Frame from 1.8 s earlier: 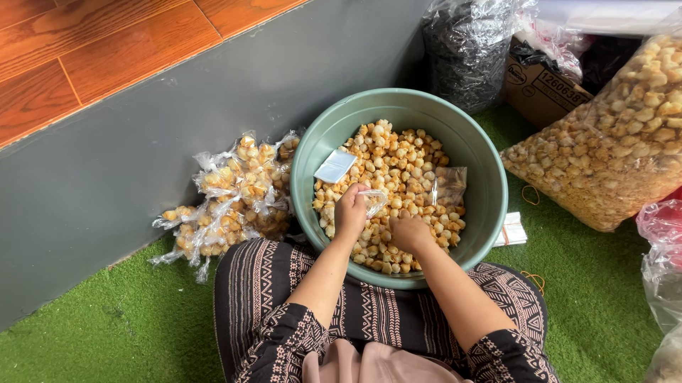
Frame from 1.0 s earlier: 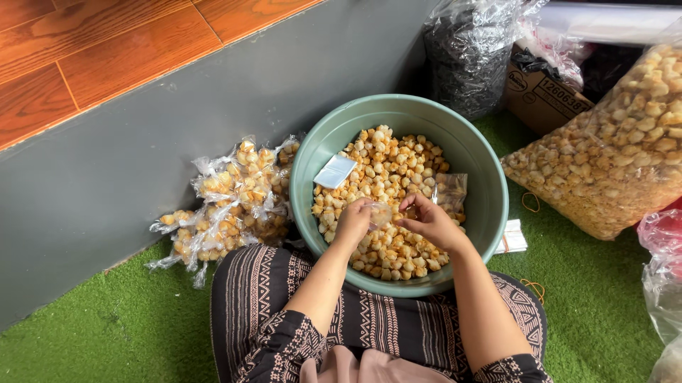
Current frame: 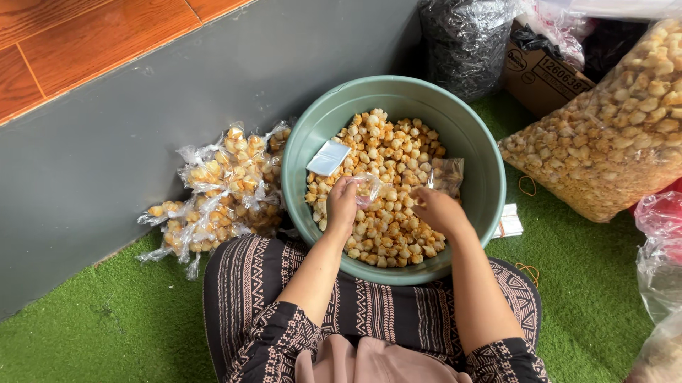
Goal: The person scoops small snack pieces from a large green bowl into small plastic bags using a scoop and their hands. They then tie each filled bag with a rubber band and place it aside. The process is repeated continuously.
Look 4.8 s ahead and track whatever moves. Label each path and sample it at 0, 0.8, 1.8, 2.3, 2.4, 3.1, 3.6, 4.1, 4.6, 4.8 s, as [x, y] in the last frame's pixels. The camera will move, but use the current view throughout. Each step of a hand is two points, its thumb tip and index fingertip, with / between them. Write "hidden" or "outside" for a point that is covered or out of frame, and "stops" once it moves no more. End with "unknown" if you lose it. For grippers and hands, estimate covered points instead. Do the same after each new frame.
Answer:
small clear plastic snack bag: [367, 189] [368, 190] [364, 184] [366, 185] [367, 185] [380, 197] [382, 194] [394, 188] [405, 188] [403, 177]
left hand: [355, 182]/[362, 182] [356, 182]/[364, 183] [351, 181]/[358, 178] [354, 181]/[361, 178] [355, 181]/[361, 176] [367, 187]/[375, 188] [377, 186]/[383, 182] [387, 197]/[389, 189] [377, 214]/[376, 207] [390, 212]/[388, 205]
right hand: [413, 210]/[412, 196] [400, 245]/[408, 238] [443, 196]/[438, 193] [444, 216]/[444, 196] [437, 215]/[440, 197] [395, 200]/[385, 182] [386, 217]/[379, 194] [397, 196]/[394, 196] [433, 171]/[426, 168] [421, 186]/[422, 168]

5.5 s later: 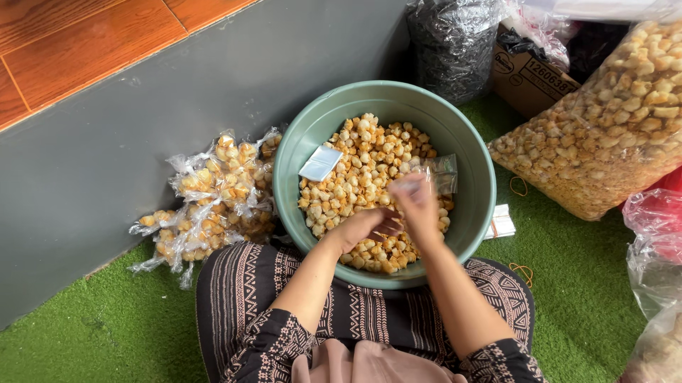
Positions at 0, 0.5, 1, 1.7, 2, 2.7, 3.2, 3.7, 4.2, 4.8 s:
small clear plastic snack bag: [403, 197] [332, 183] [336, 186] [367, 195] [379, 207] [367, 192] [374, 193] [377, 195] [361, 203] [242, 135]
left hand: [388, 210]/[399, 219] [334, 179]/[339, 181] [339, 185]/[334, 173] [366, 196]/[367, 188] [378, 208]/[381, 193] [370, 191]/[370, 173] [379, 199]/[370, 182] [371, 196]/[368, 193] [355, 187]/[356, 195] [269, 148]/[240, 138]
right hand: [396, 190]/[399, 185] [343, 229]/[349, 222] [358, 229]/[347, 211] [367, 196]/[369, 200] [375, 194]/[376, 196] [369, 195]/[363, 190] [380, 194]/[378, 189] [379, 194]/[383, 173] [362, 211]/[368, 210] [394, 194]/[398, 173]

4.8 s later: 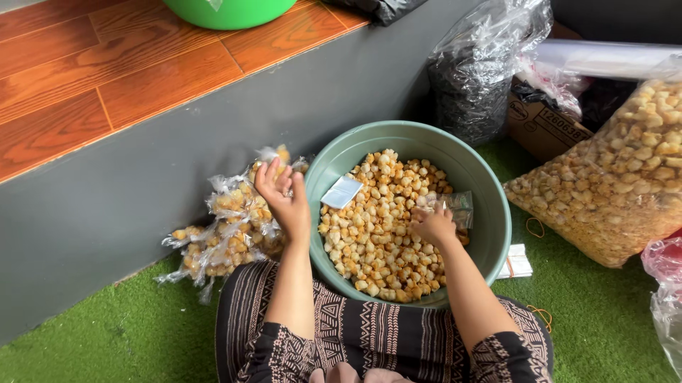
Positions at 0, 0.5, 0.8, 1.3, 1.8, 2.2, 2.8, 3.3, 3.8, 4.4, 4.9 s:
small clear plastic snack bag: [452, 209] [438, 204] [390, 202] [377, 210] [381, 215] [384, 216] [386, 210] [390, 214] [389, 216] [368, 214] [371, 215]
left hand: [296, 175]/[271, 164] [387, 223]/[385, 209] [379, 213]/[387, 223] [375, 212]/[374, 220] [377, 213]/[382, 223] [383, 218]/[381, 223] [379, 213]/[376, 217] [389, 232]/[381, 222] [385, 225]/[377, 208] [362, 210]/[367, 203] [365, 214]/[369, 206]
right hand: [410, 227]/[414, 207] [426, 204]/[430, 197] [385, 220]/[383, 213] [374, 224]/[382, 221] [376, 226]/[381, 228] [376, 228]/[381, 230] [389, 211]/[391, 216] [397, 211]/[400, 205] [397, 222]/[396, 203] [423, 192]/[435, 176] [417, 193]/[428, 188]

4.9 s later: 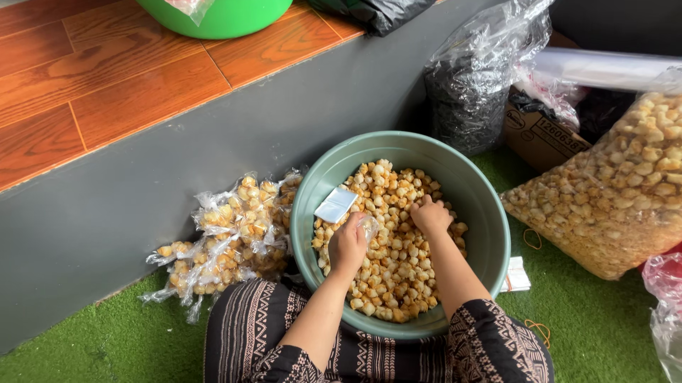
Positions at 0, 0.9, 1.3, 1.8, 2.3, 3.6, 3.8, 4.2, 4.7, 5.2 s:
small clear plastic snack bag: [367, 228] [373, 234] [377, 240] [375, 239] [367, 227] [371, 232] [373, 233] [380, 238] [377, 254] [381, 256]
left hand: [359, 224]/[363, 216] [364, 226]/[371, 214] [369, 225]/[379, 225] [372, 229]/[372, 230] [359, 217]/[363, 215] [364, 222]/[366, 224] [366, 223]/[369, 226] [371, 226]/[377, 228] [378, 228]/[381, 229] [392, 250]/[396, 247]
right hand: [413, 202]/[423, 196] [395, 262]/[394, 259] [403, 227]/[395, 224] [388, 237]/[393, 229] [404, 246]/[403, 237] [400, 295]/[401, 277] [399, 292]/[398, 279] [393, 241]/[396, 231] [380, 259]/[379, 253] [392, 241]/[386, 237]

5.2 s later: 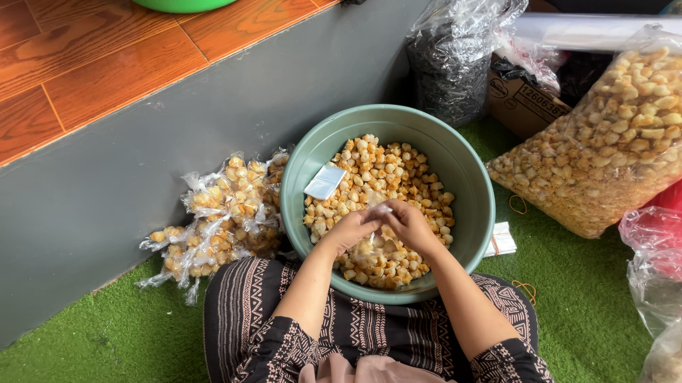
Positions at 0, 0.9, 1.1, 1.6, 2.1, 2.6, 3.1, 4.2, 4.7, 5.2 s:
small clear plastic snack bag: [373, 232] [384, 224] [391, 215] [344, 190] [359, 199] [373, 211] [370, 209] [371, 212] [370, 217] [351, 216]
left hand: [384, 225]/[388, 222] [378, 240]/[371, 234] [382, 232]/[367, 225] [347, 189]/[358, 194] [356, 203]/[355, 198] [371, 212]/[371, 205] [371, 213]/[371, 199] [364, 213]/[364, 205] [366, 213]/[364, 213] [342, 195]/[344, 201]
right hand: [383, 216]/[378, 213] [403, 193]/[392, 201] [410, 191]/[415, 186] [353, 230]/[353, 227] [369, 219]/[365, 216] [370, 202]/[369, 206] [367, 202]/[360, 206] [366, 214]/[370, 202] [365, 221]/[364, 206] [357, 225]/[362, 211]

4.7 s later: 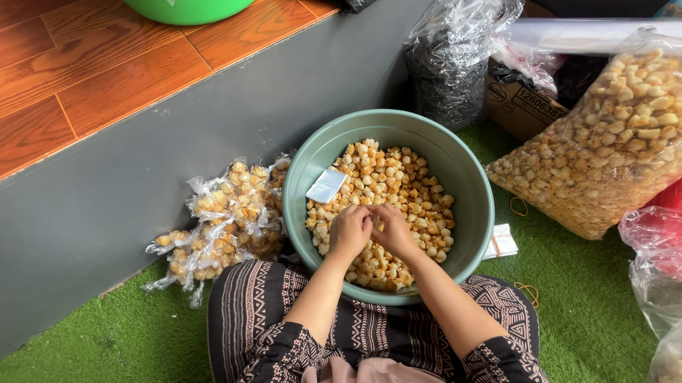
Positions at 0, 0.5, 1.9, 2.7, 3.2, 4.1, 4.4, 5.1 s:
small clear plastic snack bag: [372, 220] [353, 220] hidden hidden hidden hidden hidden hidden
stack of flat empty plastic bags: [326, 185] [326, 185] [330, 186] [302, 210] stops
small clear plastic snack bag: hidden hidden hidden [346, 212] [375, 205] [364, 198] [363, 203] [379, 213]
small clear plastic snack bag: hidden hidden hidden [340, 230] [349, 263] stops
left hand: [368, 216]/[366, 217] [344, 199]/[346, 204] [321, 186]/[324, 186] [342, 187]/[341, 198] [362, 210]/[354, 212] [370, 220]/[362, 219] [367, 232]/[368, 225] [378, 229]/[371, 222]
right hand: [367, 224]/[366, 210] [360, 229]/[363, 215] [365, 234]/[360, 217] [361, 216]/[362, 203] [385, 196]/[376, 205] [370, 215]/[371, 214] [364, 216]/[371, 220] [387, 206]/[392, 204]

